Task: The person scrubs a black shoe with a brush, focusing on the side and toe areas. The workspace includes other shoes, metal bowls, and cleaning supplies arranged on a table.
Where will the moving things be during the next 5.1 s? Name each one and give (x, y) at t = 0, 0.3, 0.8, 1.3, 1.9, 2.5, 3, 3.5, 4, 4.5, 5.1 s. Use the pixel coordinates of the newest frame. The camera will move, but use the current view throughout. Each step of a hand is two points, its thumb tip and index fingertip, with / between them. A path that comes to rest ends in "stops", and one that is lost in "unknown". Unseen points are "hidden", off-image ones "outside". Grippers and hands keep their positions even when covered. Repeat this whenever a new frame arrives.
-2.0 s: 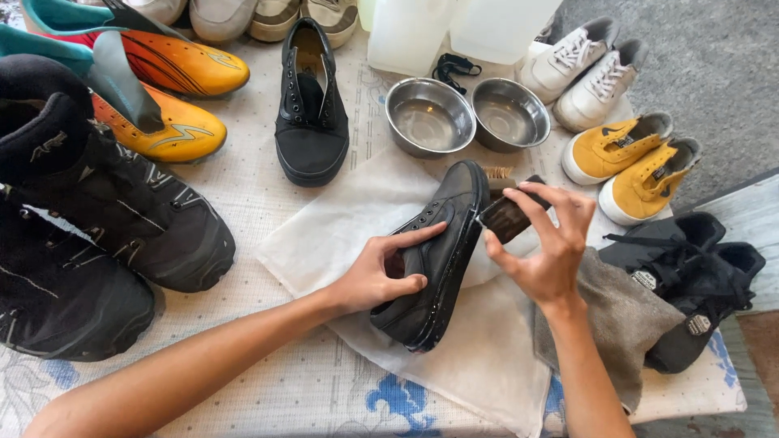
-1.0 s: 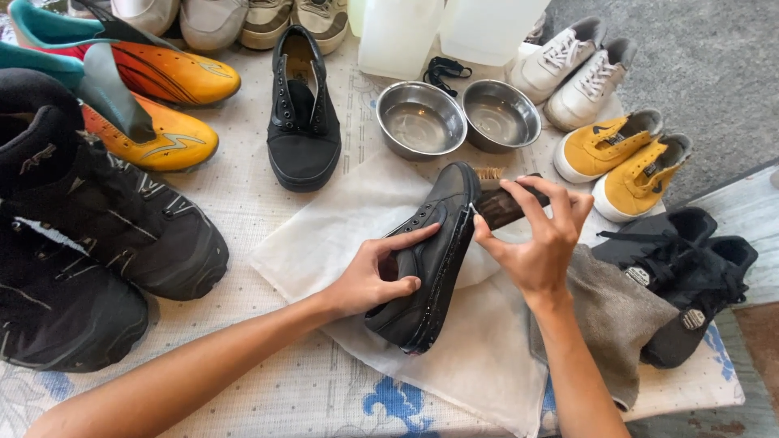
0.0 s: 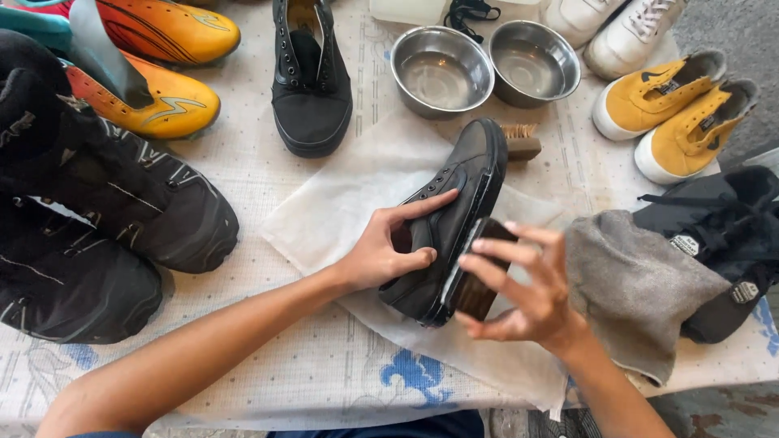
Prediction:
dark wooden brush with white bristles: (478, 270) (477, 283) (489, 278) (494, 286) (478, 322) (466, 304) (475, 278) (489, 260) (482, 261) (472, 281) (470, 285)
right hand: (455, 317)/(465, 264) (459, 340)/(466, 282) (465, 320)/(475, 271) (460, 327)/(485, 284) (453, 360)/(458, 331) (432, 353)/(451, 304) (453, 324)/(460, 271) (464, 312)/(470, 253) (451, 300)/(465, 250) (445, 329)/(453, 276) (447, 338)/(452, 279)

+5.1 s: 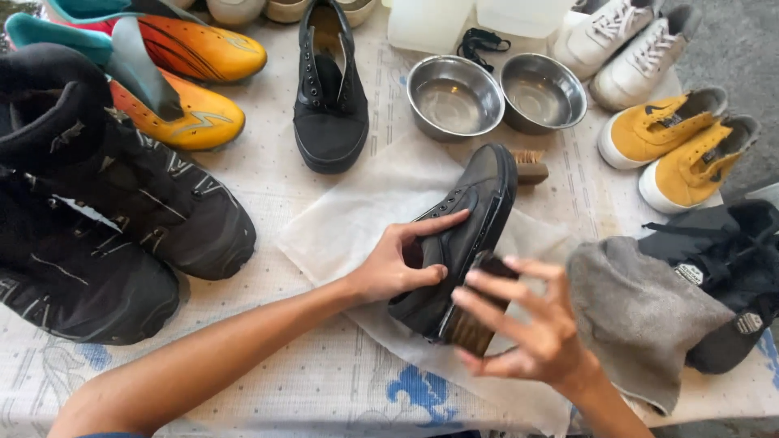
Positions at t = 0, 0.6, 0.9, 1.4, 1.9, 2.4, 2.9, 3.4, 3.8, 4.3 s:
dark wooden brush with white bristles: (478, 304) (469, 326) (473, 321) (497, 280) (485, 298) (481, 304) (481, 302) (492, 276) (486, 292) (503, 256)
right hand: (454, 356)/(461, 298) (446, 381)/(450, 326) (447, 374)/(454, 317) (465, 326)/(478, 269) (472, 356)/(463, 301) (467, 352)/(469, 302) (468, 359)/(467, 302) (470, 323)/(481, 269) (472, 353)/(468, 291) (481, 302)/(486, 244)

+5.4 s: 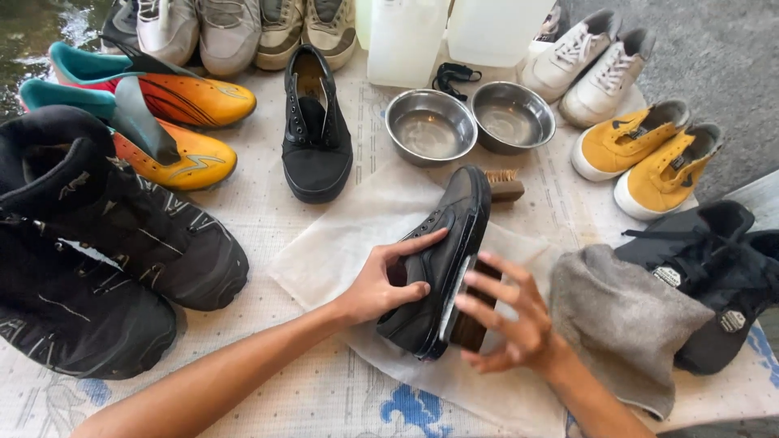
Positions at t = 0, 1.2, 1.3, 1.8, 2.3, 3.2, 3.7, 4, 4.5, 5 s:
dark wooden brush with white bristles: (471, 304) (465, 327) (476, 300) (466, 301) (482, 273) (488, 255) (480, 270) (479, 269) (474, 278) (491, 247)
left hand: (431, 287)/(443, 224) (428, 284)/(445, 229) (430, 284)/(445, 227) (429, 284)/(443, 223) (431, 283)/(443, 224) (434, 272)/(445, 227) stops
right hand: (458, 355)/(454, 302) (457, 384)/(458, 335) (460, 346)/(469, 301) (452, 351)/(448, 303) (454, 312)/(461, 265) (464, 289)/(480, 246) (455, 305)/(472, 263) (450, 303)/(460, 264) (449, 317)/(457, 279) (467, 283)/(477, 241)

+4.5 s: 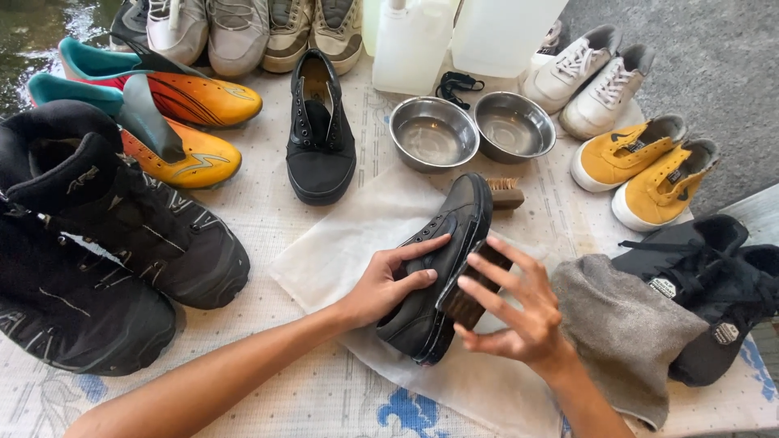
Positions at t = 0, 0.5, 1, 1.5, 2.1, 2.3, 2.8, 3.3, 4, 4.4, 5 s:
dark wooden brush with white bristles: (475, 285) (493, 255) (484, 268) (490, 257) (488, 259) (505, 232) (516, 222) (513, 208) (504, 220) (508, 226) (498, 237)
right hand: (449, 323)/(458, 285) (468, 289)/(479, 248) (459, 301)/(463, 266) (462, 291)/(467, 251) (462, 300)/(468, 254) (479, 256)/(496, 218) (487, 244)/(506, 207) (486, 237)/(493, 198) (485, 252)/(488, 211) (485, 252)/(498, 214) (473, 268)/(491, 227)

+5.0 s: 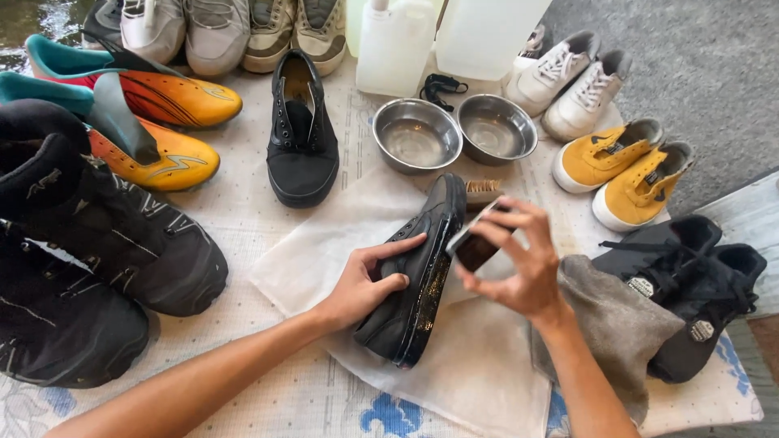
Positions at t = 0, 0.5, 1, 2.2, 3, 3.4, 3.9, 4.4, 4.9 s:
dark wooden brush with white bristles: (480, 238) (455, 287) (450, 299) (451, 294) (458, 267) (447, 294) (459, 265) (452, 282) (441, 292)
right hand: (456, 269)/(473, 229) (439, 331)/(447, 285) (432, 345)/(444, 298) (432, 342)/(428, 291) (439, 314)/(440, 264) (432, 343)/(423, 298) (438, 306)/(442, 261) (429, 327)/(427, 280) (426, 341)/(423, 288)

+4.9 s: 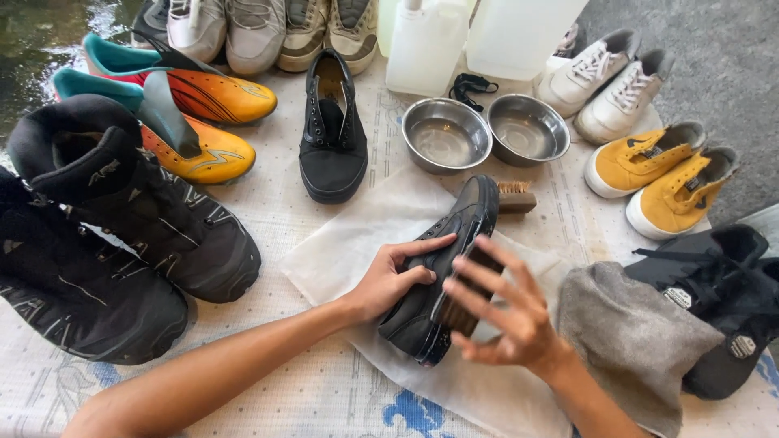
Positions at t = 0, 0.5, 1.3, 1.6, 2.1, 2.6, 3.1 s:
dark wooden brush with white bristles: (467, 291) (481, 263) (474, 283) (468, 290) (490, 258) (497, 244) (502, 246)
right hand: (451, 339)/(450, 286) (458, 298)/(473, 252) (456, 326)/(453, 283) (451, 334)/(448, 289) (463, 292)/(470, 248) (471, 271)/(482, 230) (471, 277)/(480, 238)

